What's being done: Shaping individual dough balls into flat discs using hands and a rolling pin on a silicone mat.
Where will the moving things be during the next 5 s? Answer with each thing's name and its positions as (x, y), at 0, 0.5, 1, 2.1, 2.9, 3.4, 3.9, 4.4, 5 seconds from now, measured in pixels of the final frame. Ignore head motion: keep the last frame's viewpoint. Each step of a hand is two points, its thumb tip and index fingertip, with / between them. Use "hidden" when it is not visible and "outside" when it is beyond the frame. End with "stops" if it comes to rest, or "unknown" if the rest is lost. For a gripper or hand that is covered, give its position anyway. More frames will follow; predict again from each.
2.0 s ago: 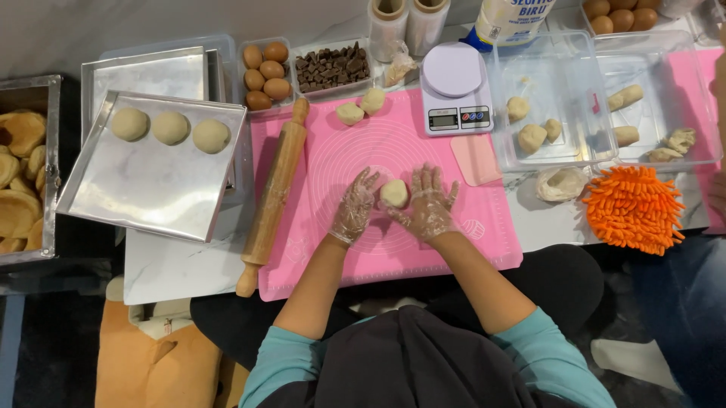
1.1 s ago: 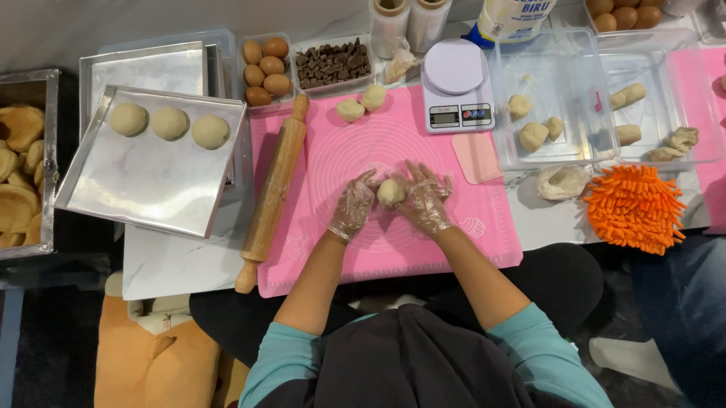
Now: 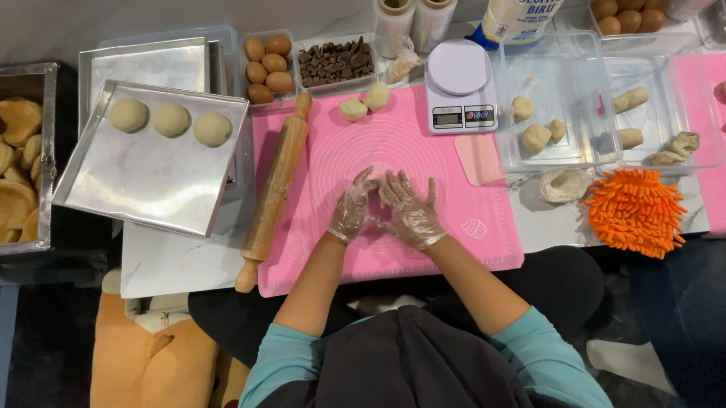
wooden rolling pin: (275, 193) (275, 193) (275, 193) (276, 192) (367, 187) (384, 203) (375, 195) (366, 181) (364, 207)
left hand: (370, 193)/(383, 175) (392, 210)/(400, 182) (369, 208)/(357, 165) (291, 203)/(262, 183) (356, 212)/(352, 177) (384, 199)/(376, 200) (363, 202)/(350, 201) (351, 206)/(349, 175) (361, 221)/(355, 194)
right hand: (376, 225)/(379, 181) (385, 217)/(406, 171) (374, 239)/(379, 186) (530, 165)/(506, 146) (553, 163)/(559, 160) (421, 225)/(424, 189) (422, 199)/(425, 169) (420, 192)/(424, 165) (422, 212)/(430, 186)

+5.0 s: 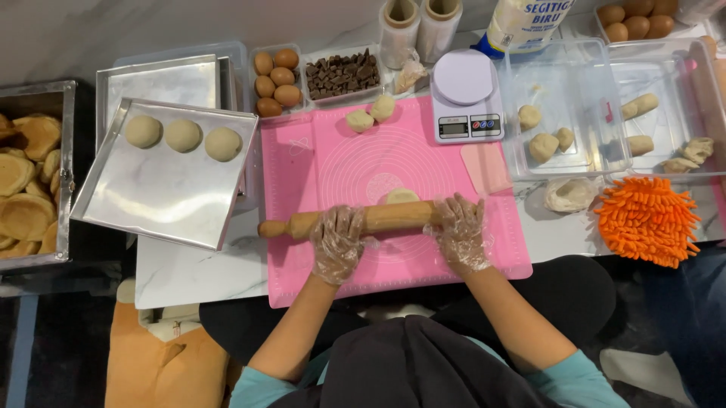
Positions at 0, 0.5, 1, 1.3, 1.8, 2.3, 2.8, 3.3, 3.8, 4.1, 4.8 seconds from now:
pale dough piece: (400, 199) (400, 199) (400, 199) (400, 199) (400, 199) (411, 201) (412, 208) (416, 189) (412, 210) stops
wooden rolling pin: (372, 219) (367, 191) (372, 214) (372, 231) (370, 186) (369, 184) (371, 188) (340, 177) (349, 197) (373, 195) (367, 217)
left hand: (369, 233)/(363, 207) (357, 180)/(345, 182) (367, 231)/(359, 207) (381, 253)/(372, 224) (366, 187)/(352, 179) (364, 183)/(353, 179) (370, 214)/(364, 175) (338, 197)/(326, 171) (344, 220)/(343, 186) (369, 222)/(364, 186) (378, 239)/(361, 203)
right hand: (430, 223)/(438, 198) (420, 160)/(430, 165) (426, 207)/(433, 186) (436, 233)/(444, 211) (422, 169)/(425, 154) (396, 199)/(405, 200) (420, 202)/(428, 187) (411, 190)/(414, 181) (446, 183)/(443, 168) (412, 167)/(418, 155) (427, 215)/(427, 198)

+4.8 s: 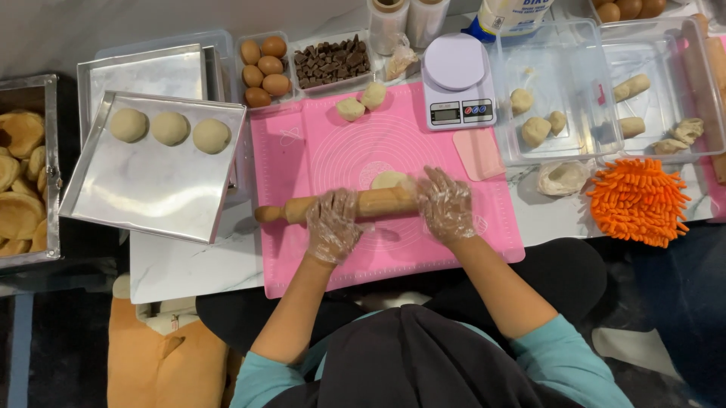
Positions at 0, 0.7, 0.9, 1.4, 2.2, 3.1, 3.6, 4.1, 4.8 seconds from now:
pale dough piece: (391, 185) (391, 185) (391, 185) (391, 185) (403, 182) (400, 162) (393, 195) stops
wooden rolling pin: (361, 204) (364, 183) (366, 197) (368, 202) (366, 165) (332, 156) (349, 189) (362, 189) (361, 212)
left hand: (372, 225)/(354, 190) (362, 183)/(346, 179) (369, 211)/(358, 189) (371, 218)/(361, 191) (366, 160)/(352, 157) (330, 185)/(313, 149) (353, 212)/(348, 171) (356, 211)/(357, 173) (353, 235)/(346, 199)
right hand: (420, 200)/(421, 183) (413, 154)/(422, 147) (429, 174)/(423, 165) (430, 200)/(426, 174) (397, 190)/(406, 197) (391, 172)/(392, 165) (434, 153)/(443, 143) (409, 173)/(412, 150) (410, 209)/(416, 184)

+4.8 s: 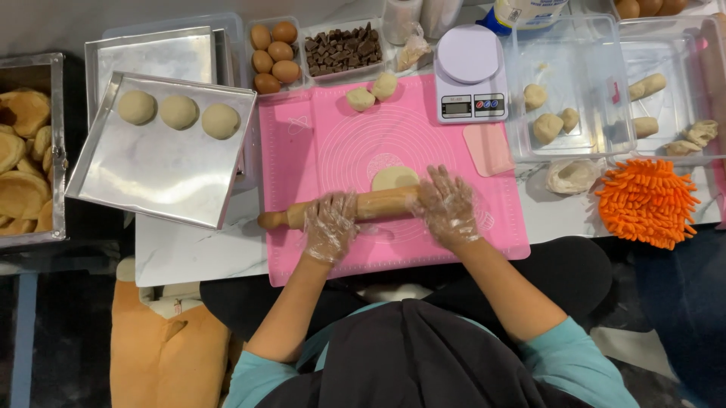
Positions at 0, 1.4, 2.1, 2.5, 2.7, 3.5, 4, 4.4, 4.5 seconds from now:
wooden rolling pin: (365, 206) (363, 180) (356, 163) (340, 150) (328, 160) (362, 168) (365, 182) (365, 199) (364, 200)
left hand: (356, 228)/(350, 193) (360, 191)/(358, 168) (359, 187)/(357, 151) (345, 174)/(329, 138) (330, 186)/(314, 149) (358, 192)/(358, 151) (361, 203)/(356, 168) (373, 232)/(364, 193) (378, 234)/(366, 193)
right hand: (414, 205)/(421, 180) (425, 185)/(428, 169) (398, 212)/(401, 206) (400, 190)/(407, 165) (400, 188)/(404, 172) (439, 130)/(441, 115) (421, 173)/(422, 143) (430, 209)/(433, 182) (425, 211)/(436, 182)

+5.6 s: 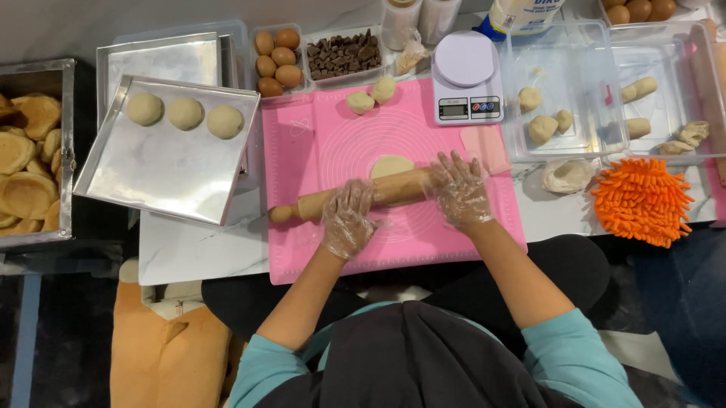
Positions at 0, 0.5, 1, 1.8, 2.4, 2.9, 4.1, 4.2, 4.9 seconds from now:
pale dough piece: (392, 171) (392, 171) (392, 171) (395, 184) stops
wooden rolling pin: (373, 194) (371, 181) (367, 176) (342, 160) (331, 182) (363, 168) (371, 182) (368, 173) (377, 202)
left hand: (383, 225)/(367, 185) (373, 195)/(365, 163) (362, 180)/(353, 169) (346, 192)/(322, 168) (337, 202)/(318, 178) (349, 209)/(365, 183) (370, 203)/(360, 168) (363, 185)/(353, 157) (374, 228)/(366, 193)
right hand: (431, 195)/(428, 163) (424, 175)/(427, 152) (419, 168)/(414, 141) (399, 186)/(399, 164) (407, 195)/(407, 166) (480, 167)/(458, 122) (419, 179)/(423, 149) (408, 159)/(411, 126) (433, 207)/(428, 174)

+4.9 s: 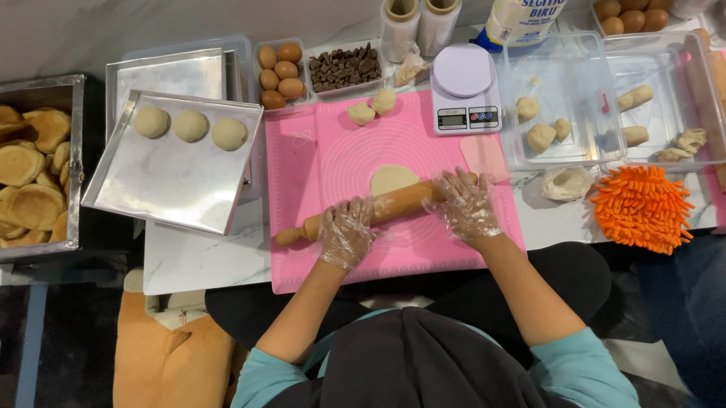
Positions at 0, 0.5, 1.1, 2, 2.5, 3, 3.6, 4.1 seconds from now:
pale dough piece: (394, 185) (394, 185) (396, 188) (420, 164) (399, 182) stops
wooden rolling pin: (378, 209) (351, 179) (313, 190) (308, 193) (309, 192) (357, 177) (379, 190) (380, 202)
left hand: (375, 235)/(367, 200) (351, 208)/(333, 185) (326, 202)/(299, 190) (327, 203)/(302, 201) (323, 201)/(301, 197) (354, 204)/(348, 174) (367, 215)/(364, 186) (367, 228)/(360, 196)
right hand: (434, 213)/(428, 181) (434, 177)/(432, 160) (384, 189)/(386, 163) (414, 186)/(420, 179) (405, 214)/(407, 183) (456, 144)/(453, 125) (440, 196)/(437, 170) (481, 178)/(488, 173)

